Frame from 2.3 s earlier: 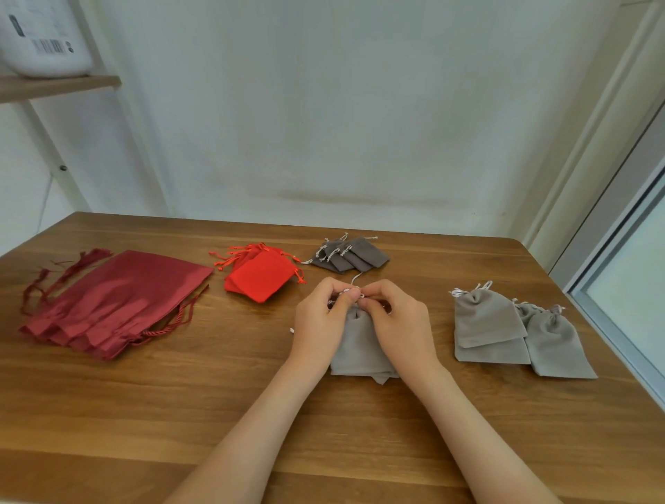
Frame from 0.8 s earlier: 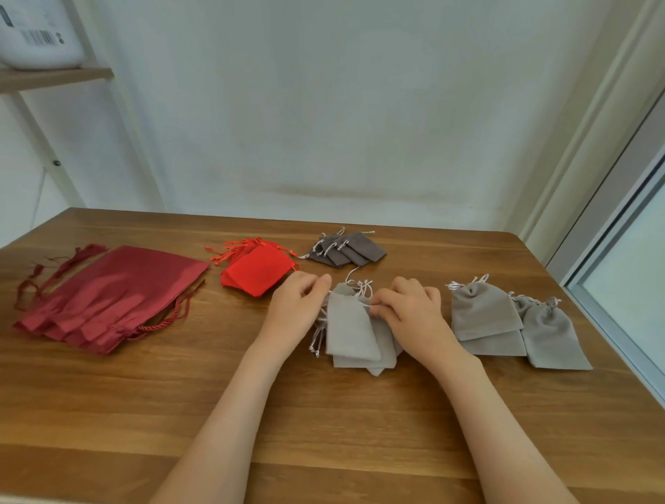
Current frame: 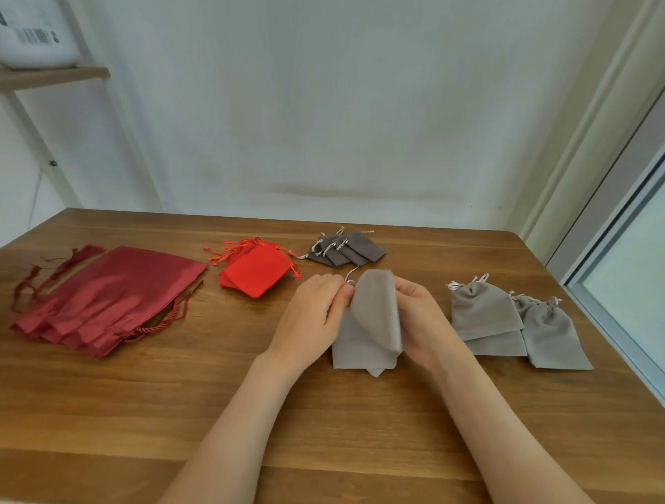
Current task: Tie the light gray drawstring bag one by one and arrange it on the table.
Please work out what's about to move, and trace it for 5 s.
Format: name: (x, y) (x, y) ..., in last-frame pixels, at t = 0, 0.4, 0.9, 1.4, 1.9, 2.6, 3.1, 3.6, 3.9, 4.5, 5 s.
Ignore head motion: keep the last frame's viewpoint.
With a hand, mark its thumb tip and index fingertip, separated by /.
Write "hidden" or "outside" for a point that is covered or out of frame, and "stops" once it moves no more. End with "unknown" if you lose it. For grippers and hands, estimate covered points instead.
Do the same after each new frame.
light gray drawstring bag: (377, 308) (356, 354) (340, 350) (355, 337) (351, 339) (340, 339) (351, 335) (354, 334) (341, 319) (360, 324) (364, 328)
left hand: (352, 281)/(344, 305) (338, 284)/(333, 308) (341, 278)/(345, 282) (361, 288)/(362, 301) (350, 288)/(357, 292) (328, 283)/(333, 285) (357, 288)/(360, 285) (352, 290)/(356, 305) (323, 274)/(326, 295) (344, 277)/(344, 297) (343, 279)/(355, 285)
right hand: (370, 282)/(356, 289) (370, 280)/(368, 298) (350, 299)/(350, 308) (360, 286)/(351, 286) (365, 279)/(351, 281) (351, 290)/(348, 309) (364, 282)/(358, 287) (362, 282)/(355, 287) (364, 284)/(363, 304) (385, 276)/(395, 297) (375, 276)/(363, 288)

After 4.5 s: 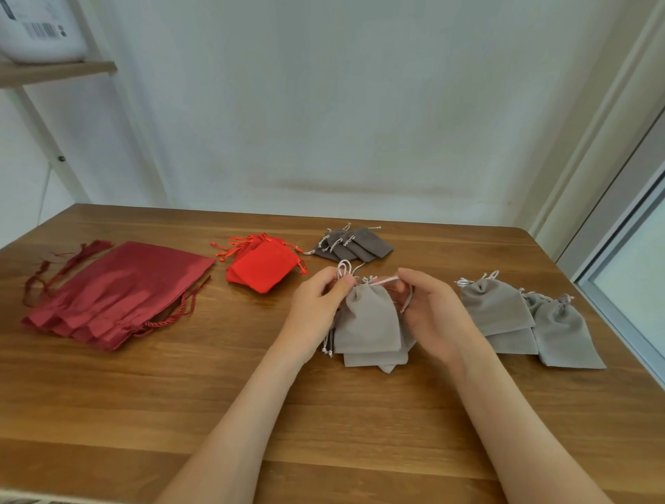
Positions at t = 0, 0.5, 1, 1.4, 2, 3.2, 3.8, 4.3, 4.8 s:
light gray drawstring bag: (368, 320) (373, 325) (365, 317) (370, 332) (367, 335) (363, 342) (364, 355) (371, 326) (366, 332)
left hand: (352, 273)/(352, 293) (351, 275)/(363, 281) (332, 263)/(338, 273) (344, 272)/(364, 273) (353, 278)/(358, 286) (349, 270)/(353, 272) (317, 253)/(322, 249) (345, 276)/(354, 276) (353, 278)/(357, 282)
right hand: (394, 272)/(404, 294) (384, 272)/(371, 284) (389, 264)/(379, 272) (367, 282)/(349, 288) (361, 291)/(361, 283) (355, 302)/(339, 307) (349, 313)/(338, 316) (371, 278)/(362, 285) (357, 283)/(350, 293)

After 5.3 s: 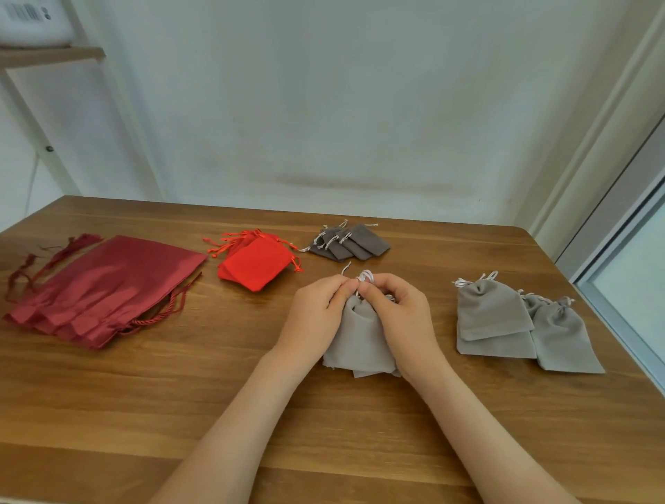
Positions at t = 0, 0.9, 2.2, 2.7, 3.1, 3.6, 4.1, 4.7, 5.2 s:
light gray drawstring bag: (359, 337) (363, 339) (356, 346) (359, 345) (359, 343) (360, 349) (356, 341) (367, 350) (362, 351)
left hand: (352, 280)/(360, 294) (352, 284)/(349, 305) (354, 279)/(355, 305) (368, 288)/(372, 303) (355, 286)/(362, 297) (357, 283)/(357, 307) (353, 276)/(367, 286) (364, 301)/(372, 298) (350, 301)/(351, 298)
right hand: (358, 280)/(351, 282) (356, 286)/(356, 277) (360, 285)/(354, 290) (373, 279)/(363, 279) (358, 286)/(359, 289) (355, 288)/(359, 275) (359, 288)/(381, 268) (377, 295)/(388, 283) (368, 296)/(369, 286)

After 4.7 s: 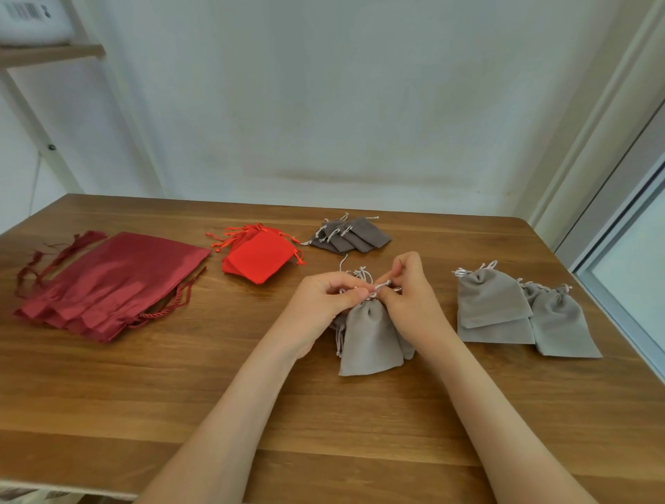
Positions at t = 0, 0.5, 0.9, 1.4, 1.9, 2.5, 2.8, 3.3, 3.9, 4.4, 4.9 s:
light gray drawstring bag: (370, 339) (364, 340) (361, 333) (361, 333) (355, 326) (360, 324) (364, 307) (402, 294) (461, 300) stops
light gray drawstring bag: (406, 348) (406, 348) (406, 348) (406, 348) (406, 348) (406, 348) (406, 348) (406, 348) (406, 348) (394, 388) (366, 408)
left hand: (366, 291)/(374, 288) (352, 291)/(353, 290) (350, 275)/(353, 276) (355, 276)/(359, 266) (352, 268)/(325, 256) (341, 267)/(340, 276) (317, 276)/(334, 274) (378, 267)/(375, 258) (365, 299)/(355, 264) (348, 312)/(348, 302) (322, 285)/(323, 303)
right hand: (378, 286)/(389, 273) (370, 286)/(371, 277) (366, 276)/(345, 282) (358, 280)/(357, 290) (361, 272)/(353, 282) (363, 269)/(353, 276) (376, 264)/(368, 272) (432, 250)/(424, 258) (497, 263)/(487, 242) (387, 302)/(372, 275) (374, 307)/(364, 299)

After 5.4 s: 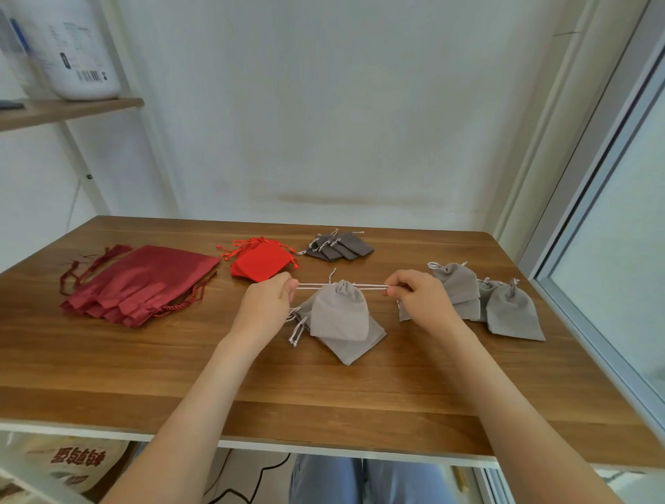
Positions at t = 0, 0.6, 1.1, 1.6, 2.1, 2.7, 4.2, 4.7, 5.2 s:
light gray drawstring bag: (340, 312) (338, 316) (352, 298) (336, 298) (352, 301) (351, 309) (342, 304) stops
left hand: (290, 277)/(287, 301) (335, 255)/(332, 275) (334, 271)/(339, 277) (343, 253)/(344, 256) (336, 269)/(340, 247) (340, 270)/(346, 274) (339, 269)/(349, 273) (344, 270)/(353, 285) (341, 277)/(350, 272)
right hand: (391, 285)/(382, 290) (342, 278)/(334, 280) (350, 269)/(348, 279) (340, 283)/(349, 289) (354, 270)/(352, 282) (343, 271)/(344, 283) (366, 259)/(365, 275) (344, 278)/(334, 276) (349, 275)/(348, 268)

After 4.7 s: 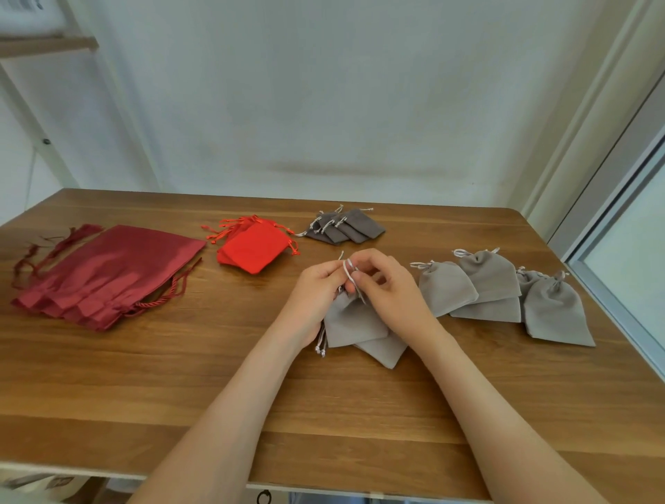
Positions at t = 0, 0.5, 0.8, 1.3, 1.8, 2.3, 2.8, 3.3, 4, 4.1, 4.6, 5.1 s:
light gray drawstring bag: (353, 319) (357, 318) (357, 318) (366, 316) (358, 317) (359, 314) (361, 314) (361, 313) (353, 304) (350, 308) stops
left hand: (355, 261)/(365, 278) (350, 268)/(361, 262) (352, 270)/(363, 271) (361, 269)/(374, 272) (351, 261)/(353, 276) (352, 264)/(363, 273) (358, 272)/(360, 276) (359, 273)/(367, 273) (356, 264)/(369, 263) (358, 264)/(371, 265) (351, 273)/(355, 260) (345, 270)/(350, 267)
right hand: (354, 270)/(342, 270) (360, 267)/(360, 260) (363, 272)/(353, 272) (370, 266)/(360, 266) (341, 285)/(356, 258) (351, 275)/(361, 256) (366, 270)/(368, 255) (373, 264)/(370, 254) (373, 258)/(366, 252) (372, 257)/(366, 252) (372, 256)/(367, 251) (364, 265)/(345, 274)

